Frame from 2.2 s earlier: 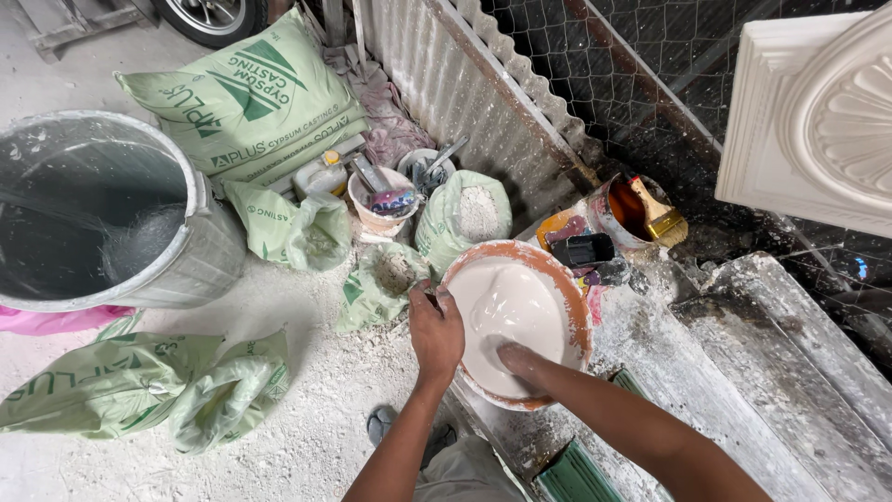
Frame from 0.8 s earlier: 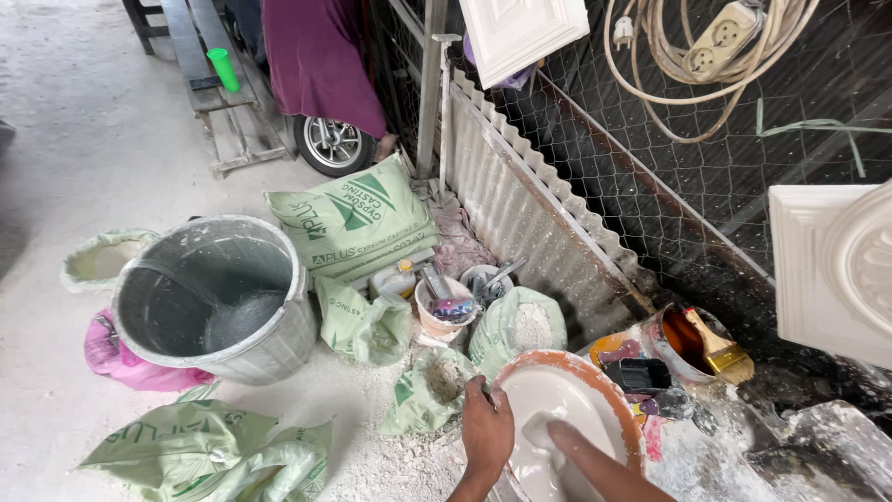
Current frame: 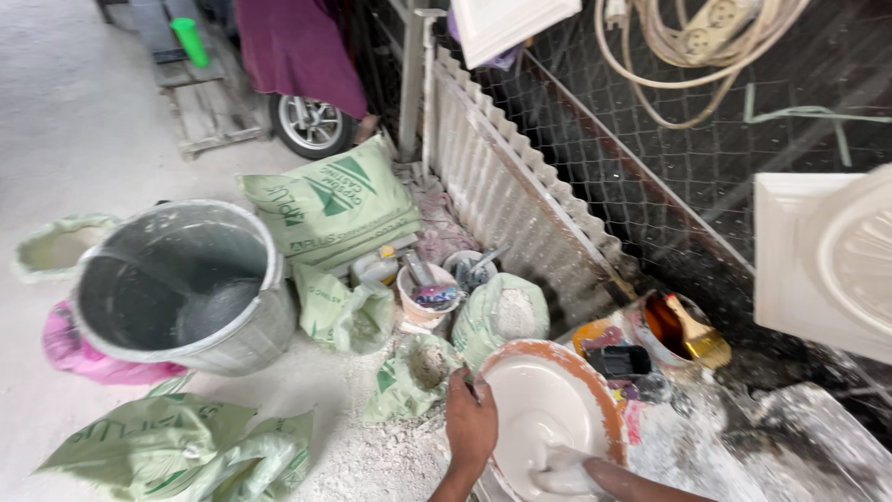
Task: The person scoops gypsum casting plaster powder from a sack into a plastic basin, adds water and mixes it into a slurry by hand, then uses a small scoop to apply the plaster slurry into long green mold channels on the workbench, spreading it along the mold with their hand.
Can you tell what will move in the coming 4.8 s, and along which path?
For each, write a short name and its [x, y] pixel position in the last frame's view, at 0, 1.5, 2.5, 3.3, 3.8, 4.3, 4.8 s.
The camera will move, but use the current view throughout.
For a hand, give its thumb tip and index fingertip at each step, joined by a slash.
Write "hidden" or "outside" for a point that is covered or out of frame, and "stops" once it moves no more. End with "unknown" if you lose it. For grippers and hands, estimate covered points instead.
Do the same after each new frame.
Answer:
orange plastic basin: [548, 423] [543, 441] [537, 441] [554, 434] [565, 440] stops
small black plastic scoop: [617, 361] [617, 361] [617, 361] [617, 361] [567, 342] [597, 368] outside
left hand: [478, 383]/[465, 371] [474, 398]/[466, 385] [469, 399]/[458, 388] [528, 366]/[530, 366] [585, 343]/[581, 359] [590, 374]/[581, 364] outside
right hand: [532, 475]/[542, 470] [539, 492]/[538, 490] [534, 409]/[532, 402] [554, 468]/[551, 454] outside outside outside

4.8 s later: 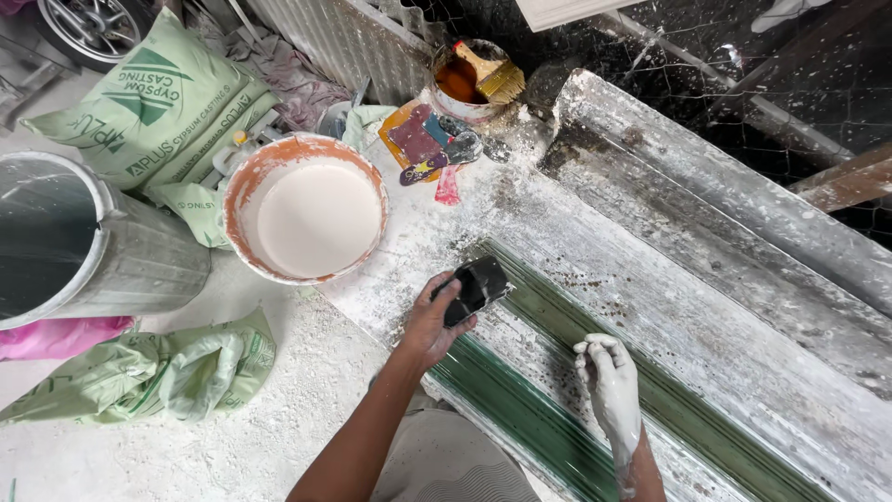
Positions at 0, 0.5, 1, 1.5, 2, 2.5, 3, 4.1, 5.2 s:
small black plastic scoop: [474, 287] [401, 291] [414, 285] [344, 198] [352, 218] [348, 196] [468, 222] [498, 263] outside
left hand: [453, 282]/[453, 272] [388, 337]/[410, 316] [388, 333]/[385, 293] [337, 230]/[344, 183] [341, 210]/[346, 204] [309, 187]/[329, 177] [434, 206]/[446, 203] [480, 254]/[487, 239] outside
right hand: [596, 345]/[590, 341] [587, 364]/[583, 356] [569, 380]/[566, 373] [570, 393]/[566, 385] [559, 398]/[554, 389] [573, 412]/[568, 403] [588, 459]/[588, 450] outside outside

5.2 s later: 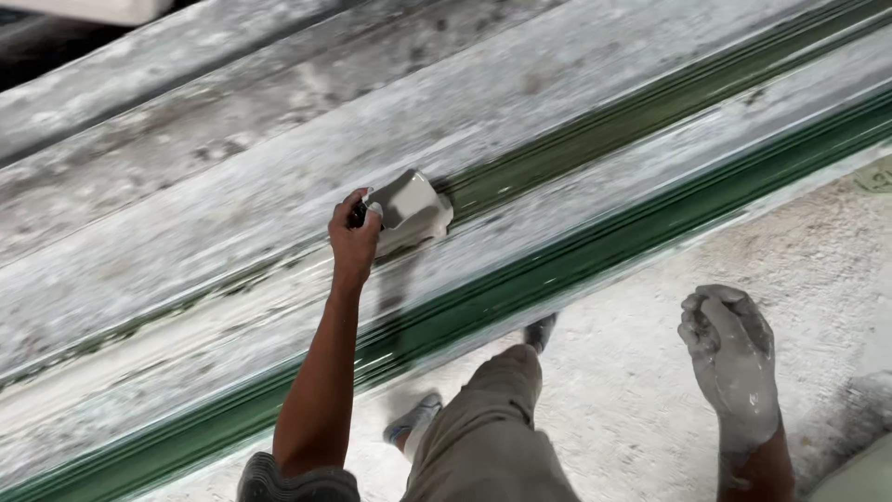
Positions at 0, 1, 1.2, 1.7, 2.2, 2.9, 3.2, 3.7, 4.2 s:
small black plastic scoop: [400, 204] [708, 62] [756, 35] [869, 4] outside [648, 210] [485, 286] [235, 416] outside
left hand: [375, 209]/[368, 190] [687, 74]/[679, 53] [736, 48]/[726, 31] [847, 17]/[830, 7] outside/[879, 85] [654, 224]/[625, 216] [503, 290]/[469, 288] [271, 407]/[228, 414] outside
right hand: [708, 302]/[705, 292] outside outside outside outside [816, 142]/[810, 144] [664, 200]/[659, 204] [424, 281]/[419, 288] [264, 352]/[264, 358]

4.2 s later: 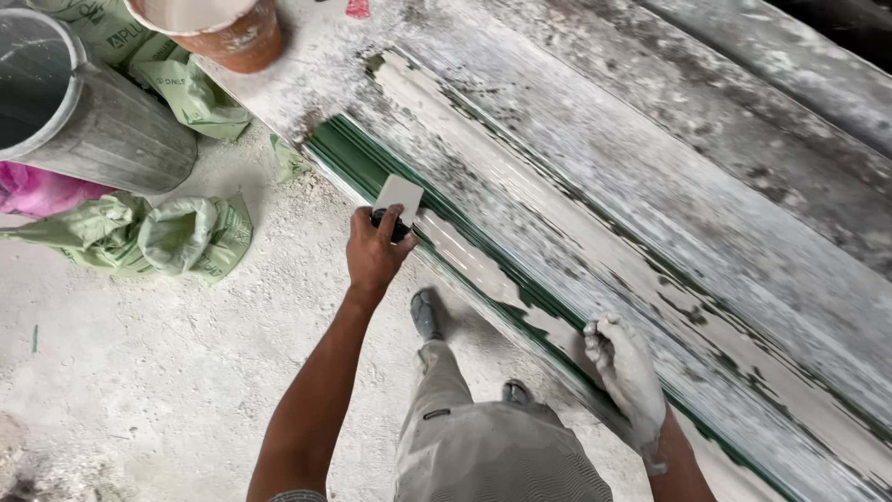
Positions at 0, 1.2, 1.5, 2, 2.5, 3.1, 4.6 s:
small black plastic scoop: [397, 205] [313, 140] [325, 101] [381, 70] [366, 70] [319, 78] hidden
left hand: [413, 241]/[399, 208] [323, 180]/[316, 153] [334, 147]/[327, 119] [382, 115]/[383, 81] [372, 115]/[359, 79] [346, 121]/[328, 120] [774, 351]/[709, 327]
right hand: [604, 326]/[601, 329] [576, 253]/[569, 249] [570, 243]/[564, 238] [536, 199]/[530, 194] [495, 105]/[489, 96] [432, 61]/[423, 69] [748, 367]/[721, 331]

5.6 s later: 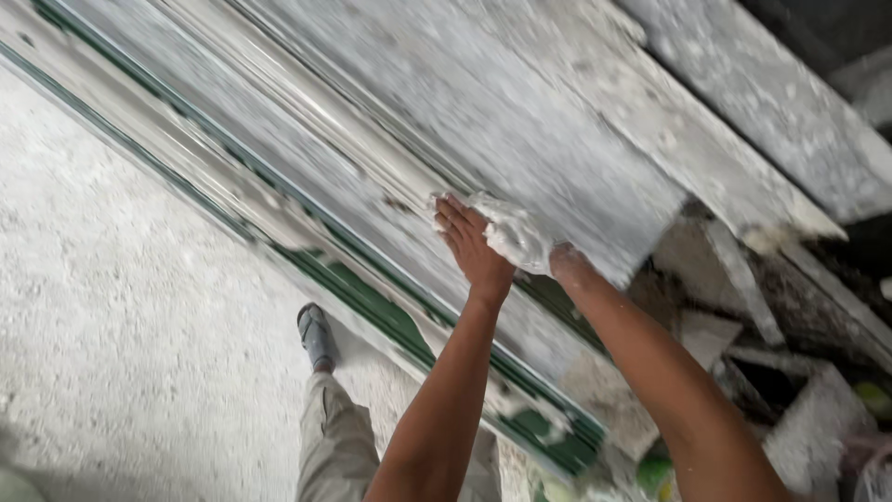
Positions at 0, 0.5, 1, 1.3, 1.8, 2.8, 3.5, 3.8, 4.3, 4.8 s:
left hand: [517, 222]/[452, 197] [618, 344]/[581, 310] [596, 385]/[600, 361] [246, 320]/[280, 272] outside/[7, 132] outside outside outside outside outside
right hand: [494, 237]/[484, 210] [629, 349]/[599, 338] [635, 312]/[623, 301] [532, 292]/[535, 249] [295, 75]/[293, 33] outside outside outside outside outside

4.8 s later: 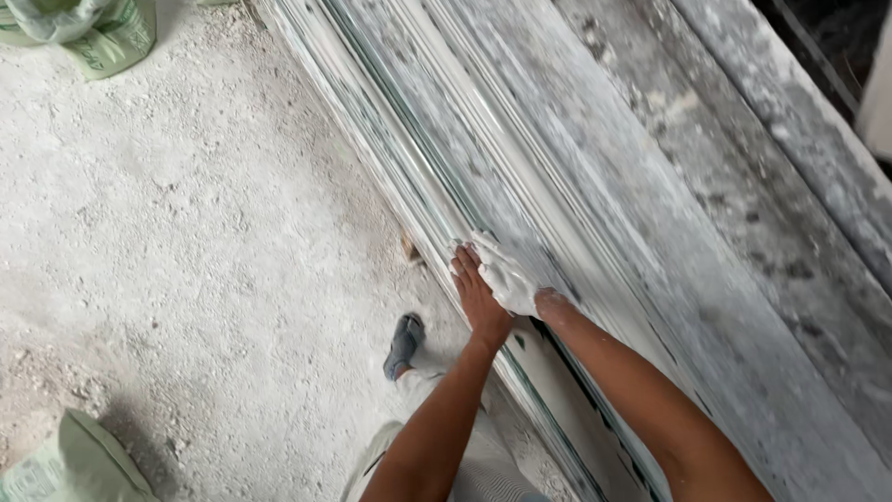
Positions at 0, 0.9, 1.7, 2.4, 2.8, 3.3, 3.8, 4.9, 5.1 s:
left hand: [520, 266]/[468, 234] outside outside outside outside [297, 394]/[325, 366] [269, 179]/[288, 174] outside outside
right hand: [482, 266]/[473, 237] outside outside outside [596, 448]/[612, 409] [450, 237]/[463, 192] [338, 72]/[344, 26] outside outside

